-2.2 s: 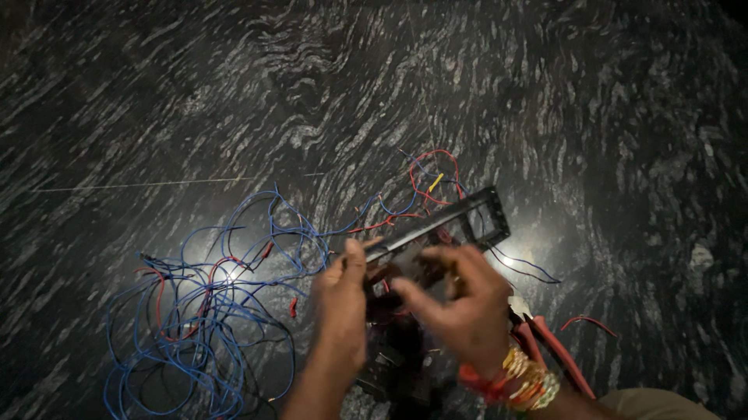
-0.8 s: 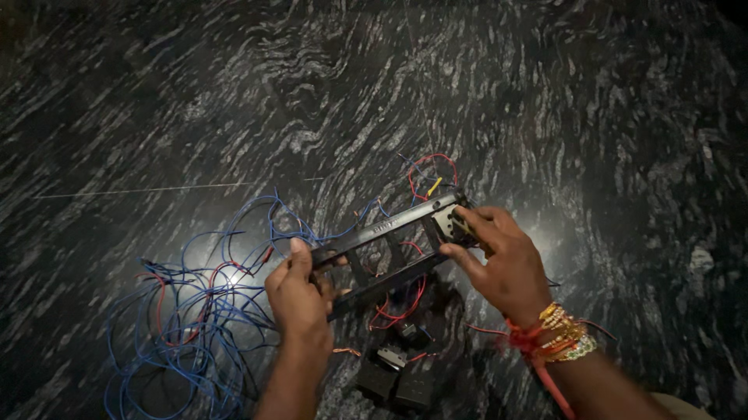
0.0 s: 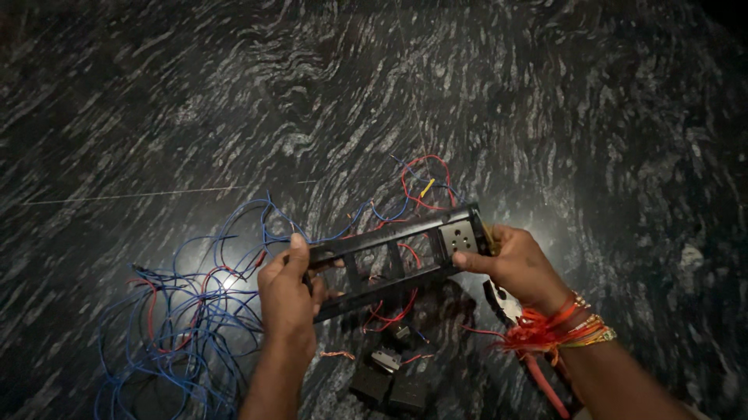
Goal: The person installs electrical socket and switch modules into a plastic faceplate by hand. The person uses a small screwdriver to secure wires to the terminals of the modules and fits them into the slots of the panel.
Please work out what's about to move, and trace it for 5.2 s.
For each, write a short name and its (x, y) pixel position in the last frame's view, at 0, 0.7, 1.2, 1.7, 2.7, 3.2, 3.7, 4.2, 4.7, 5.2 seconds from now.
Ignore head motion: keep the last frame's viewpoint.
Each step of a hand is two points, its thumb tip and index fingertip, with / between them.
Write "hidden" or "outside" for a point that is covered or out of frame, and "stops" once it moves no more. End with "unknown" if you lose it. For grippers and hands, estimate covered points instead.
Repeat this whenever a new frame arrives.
black plastic faceplate: (395, 259) (392, 264) (390, 265) (392, 267) (354, 258) (357, 261) (363, 263) stops
grey socket module: (458, 238) (454, 242) (452, 246) (456, 249) (411, 228) (418, 234) (425, 236) (421, 236) (423, 235) (428, 231)
grey socket module: (408, 397) (408, 397) (408, 397) (408, 397) (408, 397) (408, 397) (408, 397) (408, 397) (405, 392) (418, 252)
narrow grey switch module: (402, 336) (402, 336) (402, 336) (402, 336) (405, 307) (402, 272) (403, 269) (401, 335) stops
small yellow screwdriver: (489, 239) (486, 244) (483, 245) (478, 238) (459, 261) (448, 273) (448, 277) (419, 315) (408, 363) (452, 284)
left hand: (292, 237)/(325, 261) (295, 238)/(326, 263) (297, 241)/(324, 263) (298, 236)/(327, 262) (266, 242)/(287, 250) (275, 242)/(296, 258) (280, 243)/(303, 259) (278, 242)/(301, 256) (278, 241)/(303, 256) (284, 241)/(308, 262)
right hand: (456, 260)/(459, 243) (450, 261)/(454, 243) (448, 264)/(456, 248) (452, 237)/(447, 251) (415, 317)/(412, 313) (419, 280)/(416, 270) (424, 266)/(432, 278) (411, 346)/(421, 332) (416, 410)/(426, 373) (442, 241)/(421, 258)

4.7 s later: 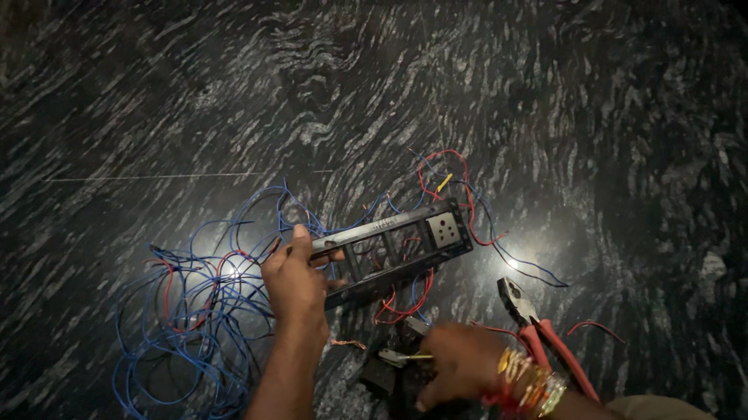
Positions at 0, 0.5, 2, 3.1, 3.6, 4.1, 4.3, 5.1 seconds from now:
black plastic faceplate: (382, 252) (384, 253) (406, 245) (410, 245) (411, 250) (425, 249) stops
grey socket module: (444, 230) (449, 227) (473, 221) (481, 221) (478, 231) (492, 229) stops
grey socket module: (416, 385) (438, 247) (431, 236) (437, 235) (437, 242) (453, 242) stops
small yellow screwdriver: (421, 357) (471, 281) (456, 277) (485, 271) (477, 278) (490, 271) (493, 270) (485, 271)
left hand: (299, 227)/(323, 244) (305, 227)/(327, 250) (305, 221)/(331, 245) (310, 223)/(336, 246) (320, 226)/(341, 246) (341, 227)/(361, 245) (342, 230)/(362, 250) (353, 228)/(371, 248)
right hand: (427, 404)/(438, 368) (463, 237)/(440, 253) (427, 265)/(445, 244) (447, 248)/(458, 262) (447, 250)/(453, 265) (462, 248)/(465, 260) (460, 248)/(469, 258) (456, 244)/(468, 264)

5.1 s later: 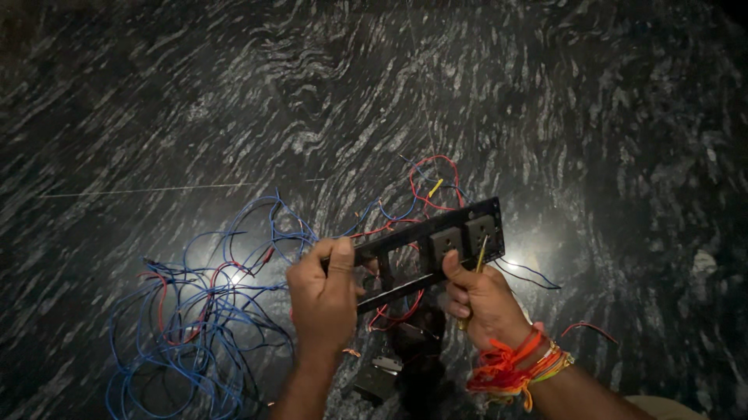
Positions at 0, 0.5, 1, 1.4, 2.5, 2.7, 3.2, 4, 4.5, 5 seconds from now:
black plastic faceplate: (416, 253) (418, 267) (414, 262) (418, 268) (381, 246) (388, 244) (390, 246) (399, 253) (414, 248) (414, 241)
grey socket module: (482, 233) (467, 214) (430, 236) (439, 244) (445, 212) (454, 211) (448, 219) (454, 229) (476, 225) (477, 216)
grey socket module: (446, 246) (439, 240) (410, 272) (411, 279) (411, 228) (419, 227) (417, 232) (425, 239) (445, 238) (445, 230)
grey socket module: (374, 384) (374, 384) (374, 384) (374, 384) (374, 384) (372, 392) (384, 336) (407, 263) (414, 256) (409, 252)
small yellow screwdriver: (476, 276) (484, 247) (447, 269) (444, 279) (388, 381) (377, 400) hidden hidden (449, 293) (437, 294)
left hand: (343, 239)/(362, 258) (359, 254)/(359, 282) (408, 283)/(392, 254) (429, 296)/(401, 253) (327, 237)/(333, 237) (331, 236)/(337, 238) (338, 238)/(343, 240) (353, 243)/(355, 246) (369, 245)/(375, 247) (365, 245)/(368, 242)
right hand: (447, 251)/(459, 270) (457, 245)/(453, 253) (416, 280)/(411, 276) (417, 287)/(412, 277) (384, 355)/(386, 326) outside/(375, 384) (407, 353)/(374, 312) (405, 289)/(418, 260) (403, 290)/(427, 264) (400, 289)/(416, 247)

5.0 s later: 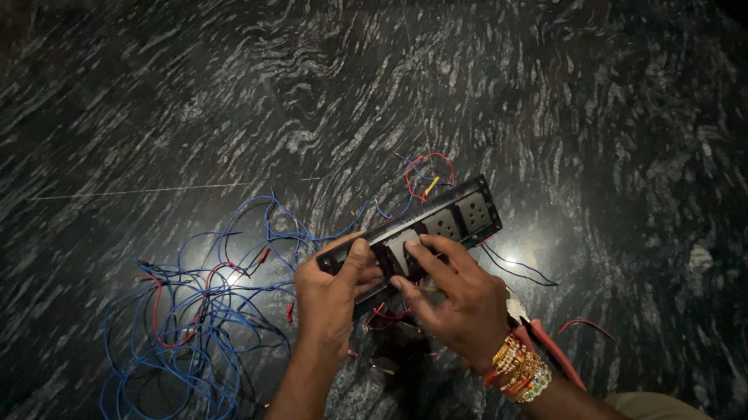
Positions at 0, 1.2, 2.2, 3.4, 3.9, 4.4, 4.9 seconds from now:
black plastic faceplate: (411, 238) (421, 242) (428, 237) (400, 239) (401, 236) (420, 250) (426, 246)
grey socket module: (473, 212) (485, 217) (491, 206) (456, 203) (452, 196) (474, 221) (485, 213)
grey socket module: (442, 226) (451, 233) (456, 226) (429, 222) (428, 215) (450, 236) (457, 231)
grey socket module: (406, 249) (414, 253) (417, 249) (398, 244) (400, 238) (421, 251) (425, 251)
narrow grey switch module: (407, 335) (407, 335) (407, 335) (414, 332) (394, 286) (398, 268) (394, 267)
small yellow screwdriver: (435, 291) (455, 278) (463, 272) (420, 311) (425, 305) (430, 299) (428, 305)
left hand: (363, 243)/(365, 240) (370, 250)/(374, 242) (378, 253)/(383, 242) (361, 255)/(357, 239) (359, 244)/(362, 232) (371, 250)/(388, 230) (364, 249)/(389, 232)
right hand: (398, 286)/(413, 244) (419, 263)/(433, 282) (430, 258)/(441, 271) (420, 345)/(420, 319) (409, 300)/(406, 280) (392, 292)/(409, 279) (391, 299)/(411, 277)

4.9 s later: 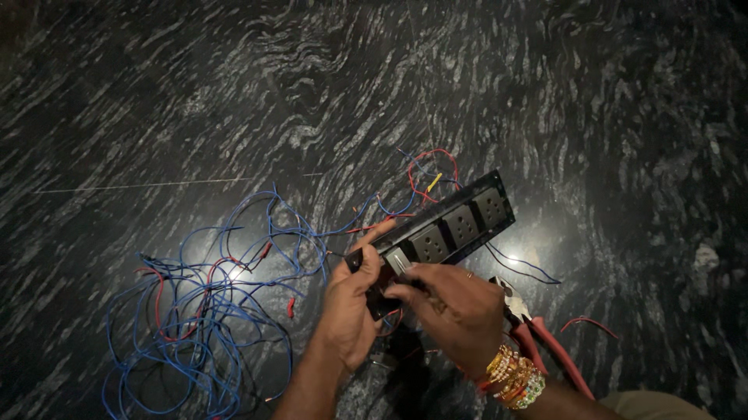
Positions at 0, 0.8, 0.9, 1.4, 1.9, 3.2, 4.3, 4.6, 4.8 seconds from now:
black plastic faceplate: (430, 240) (426, 232) (428, 234) (446, 238) (448, 240) (435, 232) (394, 217) (409, 226) (420, 230)
grey socket module: (491, 208) (484, 191) (489, 193) (513, 206) (516, 211) (488, 193) (446, 173) (456, 188) (465, 194)
grey socket module: (462, 225) (457, 212) (460, 215) (478, 228) (479, 231) (463, 215) (421, 193) (434, 205) (445, 211)
grey socket module: (429, 245) (426, 237) (428, 240) (437, 251) (439, 252) (435, 238) (394, 216) (409, 225) (420, 230)
narrow grey switch module: (397, 261) (397, 258) (399, 258) (402, 265) (404, 265) (407, 259) (368, 237) (385, 240) (396, 245)
narrow grey switch module: (382, 360) (382, 360) (382, 360) (382, 360) (382, 360) (382, 360) (388, 322) (392, 267) (395, 267)
small yellow screwdriver: (431, 300) (444, 287) (450, 284) (455, 278) (457, 278) (458, 275) (415, 312) (454, 269) (445, 292)
left hand: (367, 243)/(392, 226) (364, 242)/(388, 219) (366, 242)/(390, 219) (414, 272)/(405, 227) (413, 271)/(403, 229) (409, 269)/(399, 221) (340, 228)/(344, 202) (335, 230)/(364, 211) (349, 234)/(377, 214)
right hand: (394, 294)/(415, 272) (408, 273)/(421, 284) (410, 272)/(421, 276) (408, 281)/(412, 264) (407, 277)/(415, 262) (427, 270)/(429, 267) (398, 338)/(407, 338) (409, 280)/(407, 256) (405, 286)/(415, 259)

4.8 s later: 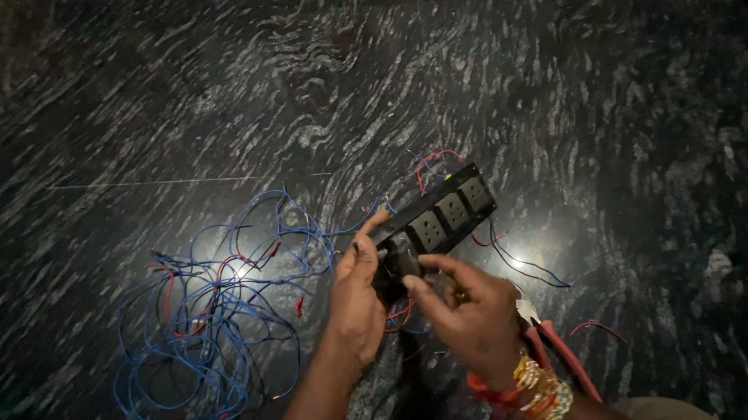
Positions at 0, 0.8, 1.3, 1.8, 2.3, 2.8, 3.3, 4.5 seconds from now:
black plastic faceplate: (429, 230) (437, 235) (444, 222) (453, 230) (465, 235) (427, 230) (412, 237) (428, 235)
grey socket module: (475, 195) (486, 199) (501, 180) (514, 195) (529, 200) (484, 199) (479, 213) (499, 223)
grey socket module: (453, 211) (464, 216) (473, 201) (481, 216) (494, 221) (455, 215) (442, 225) (462, 232)
grey socket module: (429, 230) (439, 235) (441, 226) (445, 239) (455, 244) (425, 234) (401, 238) (419, 241)
narrow grey switch module: (404, 244) (417, 248) (414, 247) (413, 256) (424, 261) (398, 249) (367, 248) (382, 249)
narrow grey switch module: (403, 265) (404, 259) (399, 257) (397, 263) (407, 267) (385, 258) (349, 252) (363, 253)
small yellow screwdriver: (452, 292) (429, 303) (456, 281) (454, 280) (460, 283) (449, 290) (508, 269) (508, 283)
left hand: (358, 232)/(385, 213) (372, 238)/(399, 219) (362, 235)/(394, 215) (414, 265)/(397, 224) (423, 273)/(408, 228) (387, 240)/(380, 215) (369, 235)/(358, 214) (395, 269)/(369, 220)
right hand: (412, 285)/(423, 259) (401, 284)/(415, 265) (404, 275)/(433, 282) (410, 283)/(417, 276) (413, 286)/(422, 271) (425, 269)/(425, 286) (497, 214)/(493, 230) (519, 206)/(505, 223)

